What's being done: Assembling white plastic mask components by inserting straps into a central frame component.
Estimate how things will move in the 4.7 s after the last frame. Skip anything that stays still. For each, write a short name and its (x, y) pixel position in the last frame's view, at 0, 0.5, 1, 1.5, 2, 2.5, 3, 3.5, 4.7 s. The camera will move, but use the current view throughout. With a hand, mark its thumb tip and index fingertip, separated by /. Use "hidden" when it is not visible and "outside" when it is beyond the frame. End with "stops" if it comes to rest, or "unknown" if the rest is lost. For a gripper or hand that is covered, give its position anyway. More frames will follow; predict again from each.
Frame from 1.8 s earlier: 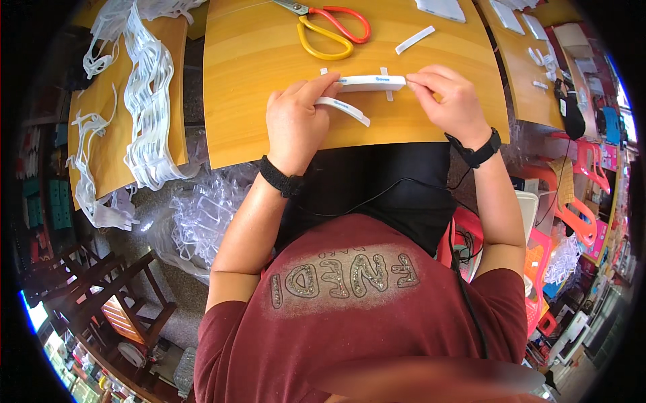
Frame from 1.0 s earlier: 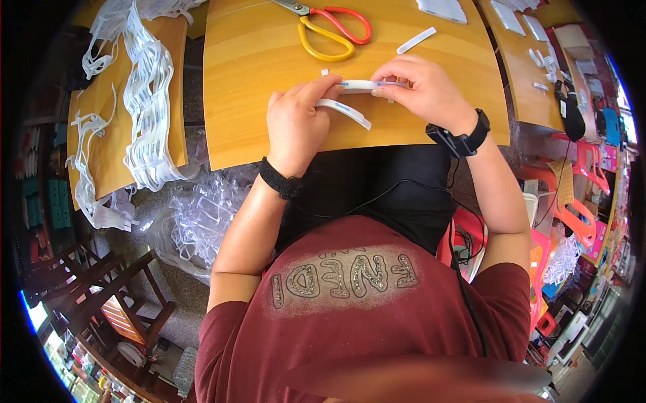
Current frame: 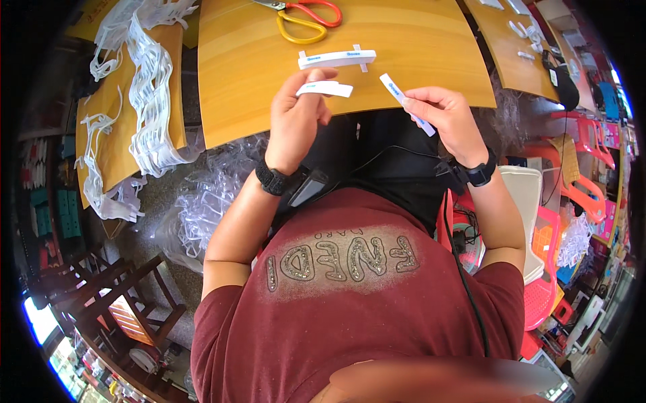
white strip with blue logos: (406, 103) (366, 79) (323, 58) (322, 59) (320, 61) (344, 55) (344, 56) (337, 55) hidden
white strip with blue logos: (324, 88) (354, 106) (320, 103) (324, 104) (322, 103) (324, 104) (322, 105) (327, 90) hidden
left hand: (314, 73)/(330, 72) (355, 87)/(353, 82) (302, 84)/(302, 70) (307, 87)/(309, 67) (304, 86)/(307, 66) (306, 92)/(318, 66) (305, 91)/(315, 67) (305, 77)/(307, 50) (366, 115)/(372, 104)
right hand: (408, 104)/(402, 99) (368, 98)/(362, 95) (333, 54)/(340, 58) (328, 55)/(341, 60) (330, 55)/(346, 61) (375, 46)/(375, 46) (379, 52)/(381, 51) (354, 92)/(347, 78) (382, 87)/(385, 74)

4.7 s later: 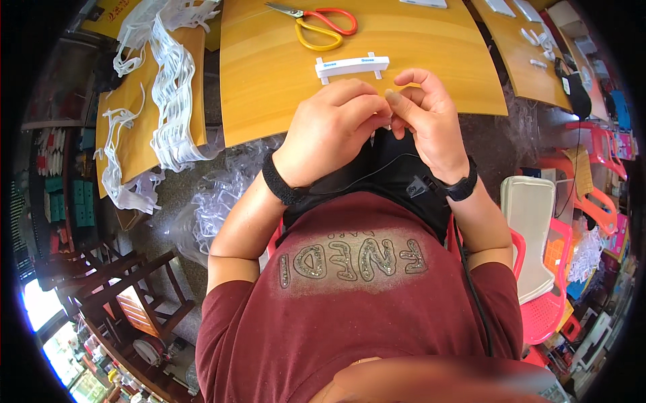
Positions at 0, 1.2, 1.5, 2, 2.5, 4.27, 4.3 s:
white strip with blue logos: hidden (391, 126) (386, 101) (392, 79) (373, 98) (343, 66) (346, 65)
white strip with blue logos: hidden (428, 61) (412, 56) (387, 47) (387, 47) hidden hidden
left hand: (378, 119)/(383, 109) (346, 84)/(357, 94) (346, 77)/(359, 86) (376, 96)/(381, 94) (360, 104)/(357, 100) (329, 75)/(327, 64) (327, 75)/(326, 64)
right hand: (393, 92)/(396, 80) (444, 38)/(445, 39) (434, 45)/(437, 35) (390, 76)/(385, 67) (383, 97)/(380, 92) (358, 59)/(360, 63) (361, 58)/(361, 63)

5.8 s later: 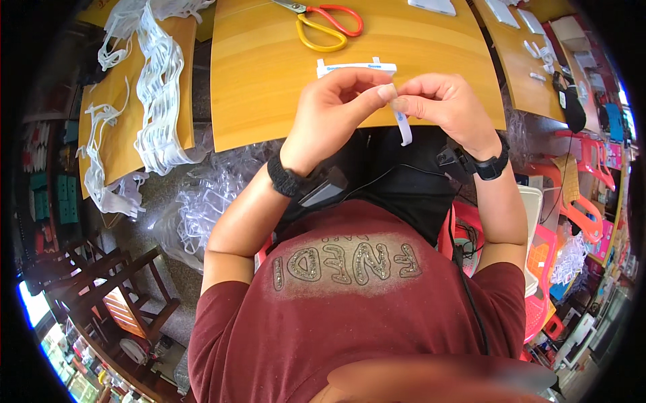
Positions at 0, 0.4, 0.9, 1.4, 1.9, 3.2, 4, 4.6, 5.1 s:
white strip with blue logos: (402, 120) (392, 109) (391, 84) (366, 98) (342, 66) (357, 68) (361, 70) hidden hidden
left hand: (386, 89)/(386, 81) (364, 73)/(368, 80) (375, 108)/(378, 105) (363, 103)/(366, 100) (317, 91)/(319, 79) (330, 78)/(328, 67) (326, 75)/(323, 66) (347, 73)/(342, 57) (345, 79)/(337, 70)
right hand: (400, 101)/(391, 100) (399, 102)/(384, 97) (413, 62)/(411, 40) (381, 94)/(384, 89) (353, 60)/(356, 62) (385, 62)/(385, 64) (405, 58)/(406, 60) (375, 68)/(375, 54) (382, 76)/(381, 71)

